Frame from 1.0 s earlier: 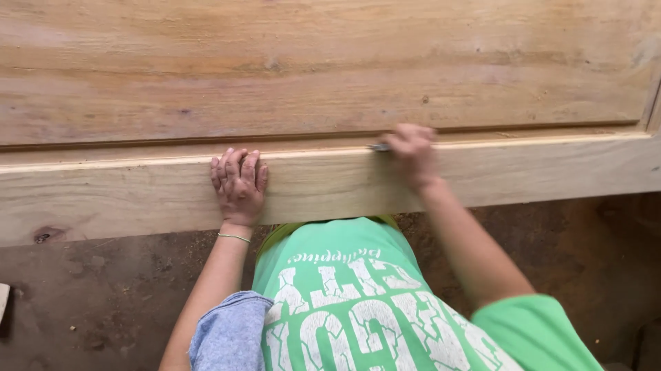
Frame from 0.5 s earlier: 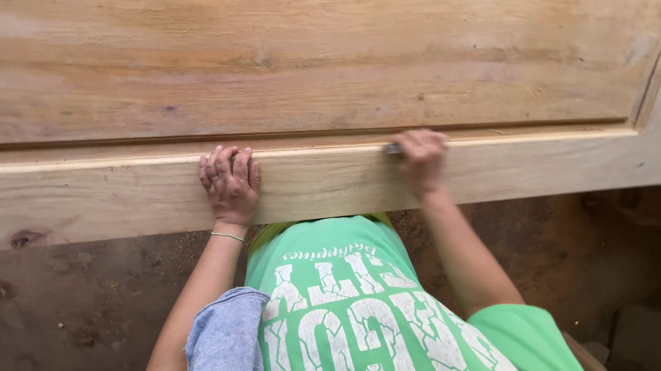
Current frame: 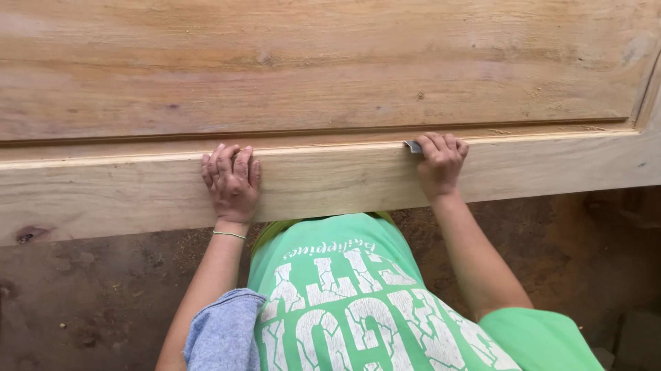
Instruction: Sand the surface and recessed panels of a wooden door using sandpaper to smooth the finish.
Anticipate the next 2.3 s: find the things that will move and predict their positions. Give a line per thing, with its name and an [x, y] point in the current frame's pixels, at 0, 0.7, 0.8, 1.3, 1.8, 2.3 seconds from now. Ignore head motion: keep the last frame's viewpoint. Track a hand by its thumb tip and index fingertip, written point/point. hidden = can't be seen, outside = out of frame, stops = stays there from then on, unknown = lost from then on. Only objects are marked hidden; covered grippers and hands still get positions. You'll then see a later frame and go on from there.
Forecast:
folded gray sandpaper: [413, 146] [374, 160] [364, 155] [312, 146] [338, 152] [252, 157]
left hand: [261, 160]/[251, 148] [363, 153]/[366, 150] [337, 156]/[354, 147] [293, 153]/[301, 141] [325, 146]/[325, 147] [237, 151]/[242, 149]
right hand: [429, 144]/[414, 139] [380, 166]/[388, 137] [391, 165]/[409, 137] [407, 158]/[430, 141] [417, 159]/[451, 159] [418, 168]/[448, 171]

